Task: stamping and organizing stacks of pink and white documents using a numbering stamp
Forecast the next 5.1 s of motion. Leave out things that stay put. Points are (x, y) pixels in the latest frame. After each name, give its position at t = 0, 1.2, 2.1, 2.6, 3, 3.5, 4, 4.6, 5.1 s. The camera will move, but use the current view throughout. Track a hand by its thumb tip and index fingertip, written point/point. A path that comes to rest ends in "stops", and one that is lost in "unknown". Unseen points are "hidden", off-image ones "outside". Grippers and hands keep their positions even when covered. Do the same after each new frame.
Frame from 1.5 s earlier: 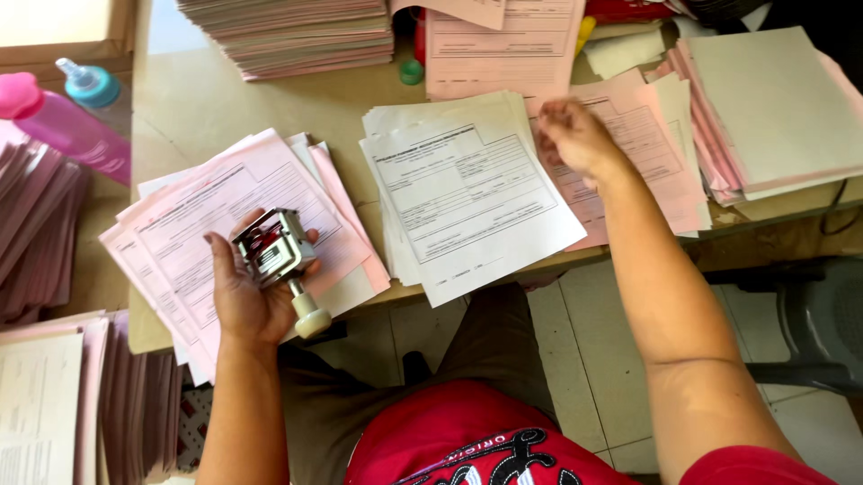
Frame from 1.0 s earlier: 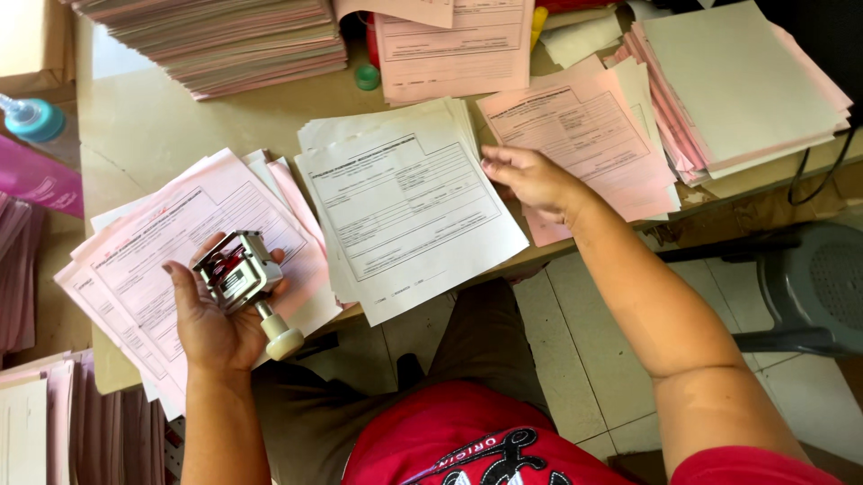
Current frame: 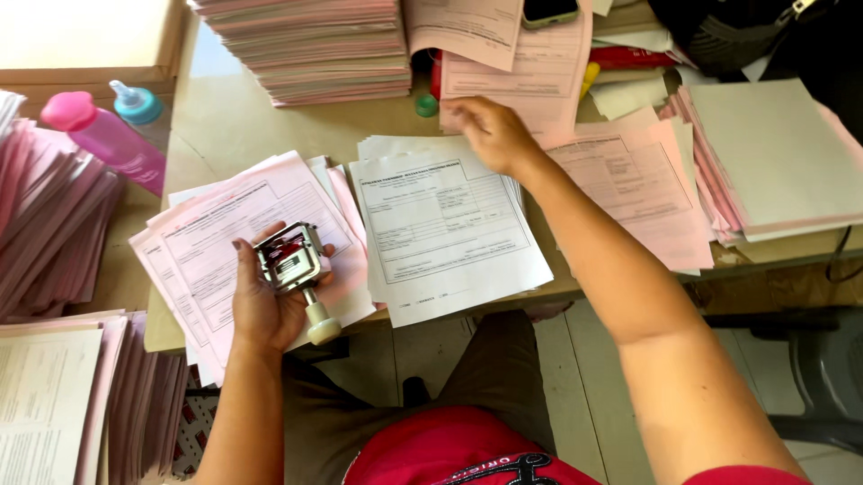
metal numbering stamp with cream handle: (293, 267) (296, 269) (300, 267) (304, 268) (316, 265) (314, 242) (319, 232) (310, 242) (281, 222)
black ballpoint pen: hidden hidden hidden (579, 189) (501, 189) (362, 189) (352, 183) (346, 200) (350, 192)
left hand: (234, 242)/(281, 223) (241, 242)/(285, 224) (244, 241)/(289, 223) (249, 242)/(289, 222) (260, 241)/(289, 223) (268, 220)/(304, 209) (266, 218)/(267, 208) (235, 229)/(259, 202) (221, 212)/(262, 186)
right hand: (460, 111)/(445, 100) (579, 131)/(571, 131) (562, 198)/(572, 157) (601, 206)/(601, 197) (572, 197)/(577, 192) (374, 203)/(349, 180) (336, 171)/(315, 150) (327, 188)/(308, 177) (335, 182)/(313, 172)

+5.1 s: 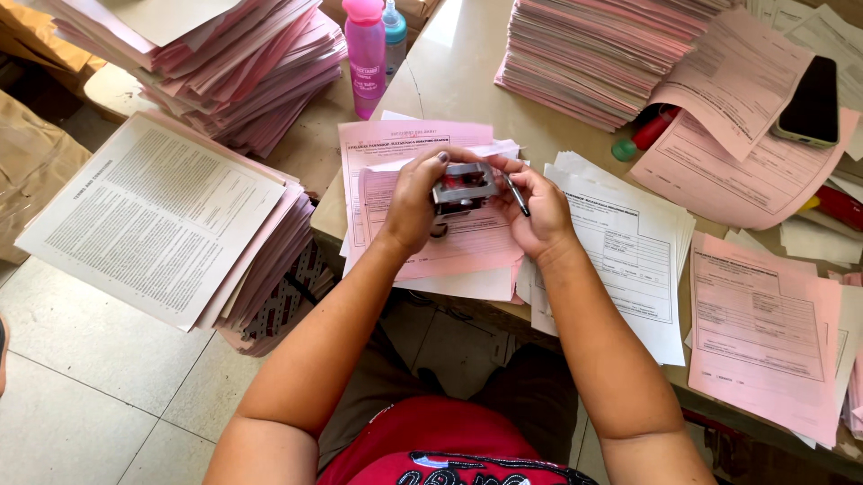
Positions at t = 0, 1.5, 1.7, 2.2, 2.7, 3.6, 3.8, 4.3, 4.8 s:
metal numbering stamp with cream handle: (462, 190) (455, 220) (455, 221) (457, 224) (459, 225) stops
black ballpoint pen: (516, 194) (533, 222) (540, 222) (546, 234) (546, 233) (551, 235) stops
left hand: (453, 159)/(491, 155) (440, 198)/(474, 193) (442, 197)/(473, 191) (444, 200)/(475, 196) (445, 201)/(477, 197) (451, 204)/(481, 198) stops
right hand: (514, 179)/(497, 160) (503, 207)/(486, 189) (494, 213)/(483, 193) (496, 223)/(485, 222) (497, 223)/(482, 222) (506, 224)/(490, 224) stops

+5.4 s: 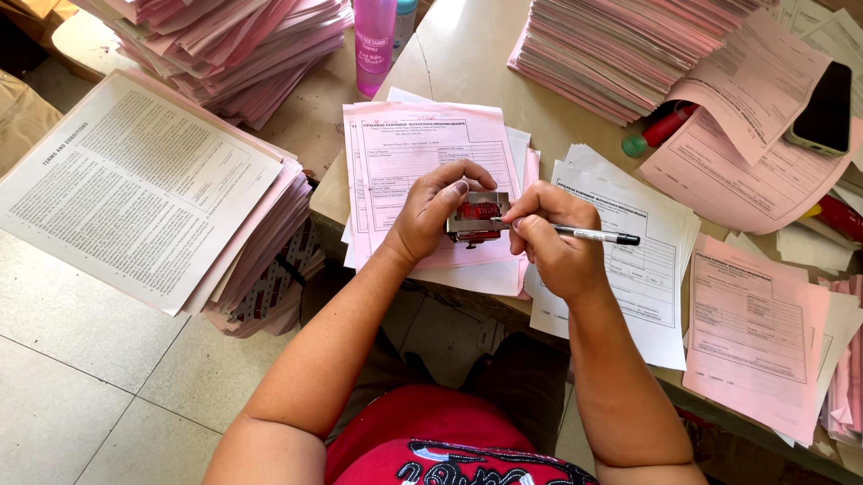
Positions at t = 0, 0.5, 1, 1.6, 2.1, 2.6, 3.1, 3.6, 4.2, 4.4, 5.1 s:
black ballpoint pen: (568, 230) (569, 229) (568, 227) (572, 230) (574, 229) (575, 231) (574, 233) (573, 231) (580, 230) (585, 235) (544, 214)
right hand: (520, 220)/(507, 221) (522, 217)/(507, 216) (520, 221)/(506, 222) (523, 219)/(509, 221) (523, 222)/(510, 224) (526, 218)/(511, 217) (525, 218)/(512, 219) (525, 217)/(510, 217) (530, 216)/(517, 216) (529, 201)/(517, 192) (502, 187)/(499, 167)

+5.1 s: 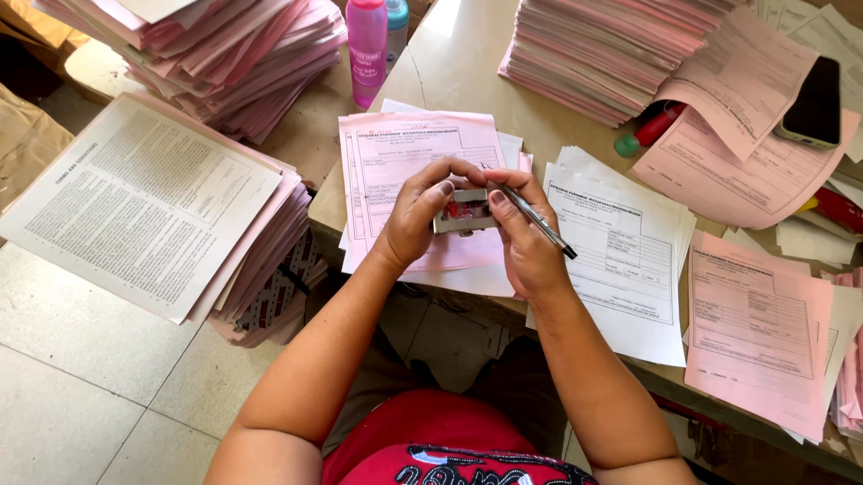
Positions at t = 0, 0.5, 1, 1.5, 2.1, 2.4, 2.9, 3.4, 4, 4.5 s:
metal numbering stamp with cream handle: (462, 212) (460, 217) (462, 213) (450, 217) (475, 243) (522, 251) (527, 271) (525, 275) (513, 275) (506, 275)
black ballpoint pen: (531, 217) (522, 220) (528, 219) (515, 220) (650, 241) (734, 302) (719, 271) stops
bunch of blank pink forms: (760, 331) (760, 331) (760, 331) (760, 331) (760, 331) (760, 331) (747, 333) (749, 327) (800, 319) (772, 202)
left hand: (454, 191)/(488, 181) (449, 192)/(480, 183) (449, 189)/(483, 181) (439, 195)/(471, 187) (462, 221)/(488, 205) (512, 223)/(543, 224) (513, 225)/(550, 228) (510, 228)/(547, 233) (496, 232)/(533, 233) (490, 227)/(528, 231)
right hand: (493, 192)/(490, 174) (486, 195)/(479, 178) (489, 192)/(484, 174) (479, 196)/(472, 179) (619, 206)/(642, 170) (757, 318)/(756, 245) (765, 372)/(821, 378) (758, 357)/(822, 387) (834, 357)/outside (831, 274)/(828, 267)

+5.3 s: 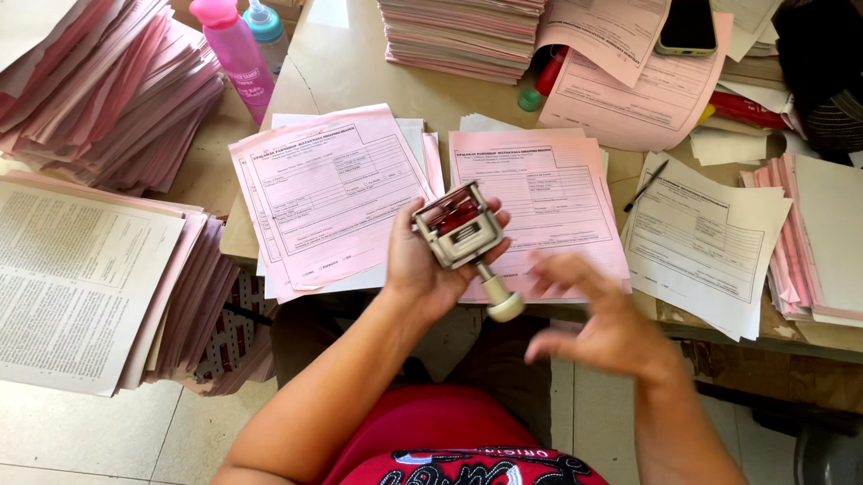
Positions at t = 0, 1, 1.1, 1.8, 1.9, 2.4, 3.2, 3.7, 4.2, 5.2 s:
metal numbering stamp with cream handle: (464, 236) (547, 152) (529, 146) (334, 145) (313, 149) (274, 175) (308, 103) (514, 108) (540, 120) (316, 148)
single pink form: (533, 209) (528, 226) (529, 226) (384, 229) (382, 229) (364, 236) (355, 212) (525, 221) (524, 214) (377, 247)
left hand: (427, 196)/(475, 189) (487, 293)/(498, 295) (493, 291)/(503, 294) (366, 297)/(377, 290) (367, 296)/(376, 285) (361, 294)/(370, 289) (358, 290)/(400, 254) (521, 316)/(526, 293) (491, 296)/(498, 303) (387, 337)/(397, 328)
right hand: (531, 323)/(547, 253) (582, 114)/(592, 125) (551, 103)/(565, 117) (331, 93)/(352, 103) (302, 98)/(326, 105) (265, 133)/(286, 135) (304, 38)/(351, 66) (504, 33)/(548, 57) (540, 43)/(572, 60) (286, 95)/(313, 101)

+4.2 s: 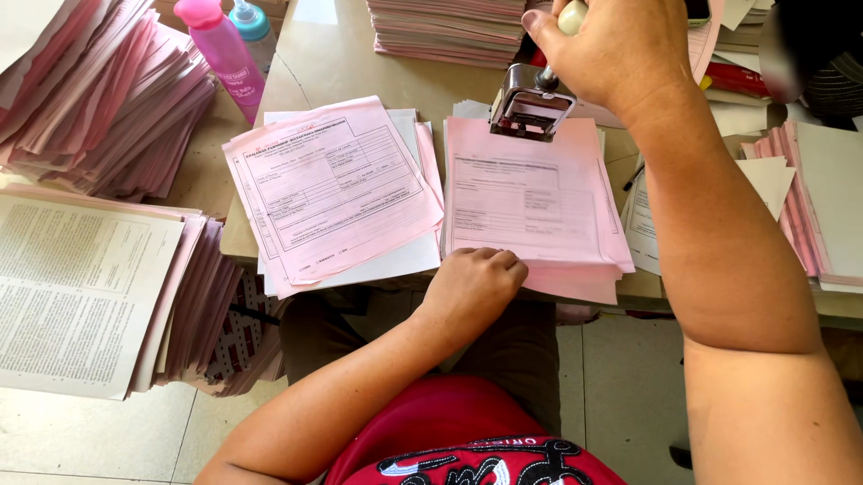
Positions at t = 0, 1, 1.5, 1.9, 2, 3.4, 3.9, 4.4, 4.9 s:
metal numbering stamp with cream handle: (534, 94) (305, 138) (295, 159) (301, 159) (293, 163) hidden (567, 132) (587, 126) (587, 126)
single pink form: (523, 193) (375, 234) (372, 229) (374, 227) (382, 227) (491, 180) (491, 206) stops
bunch of stamped pink forms: (333, 189) (333, 189) (333, 189) (333, 189) (333, 189) (333, 189) (333, 189) (307, 174) (515, 133)
left hand: (495, 278)/(502, 284) (393, 324)/(403, 313) (387, 323)/(395, 319) (385, 324)/(395, 317) (382, 325)/(392, 319) (488, 276)/(506, 260) (349, 211)/(337, 197) (244, 173)/(231, 187) (377, 166)/(380, 157)
right hand: (530, 16)/(563, 31) (277, 86)/(304, 91) (267, 114)/(289, 114) (274, 114)/(296, 113) (274, 115)/(297, 118) unknown

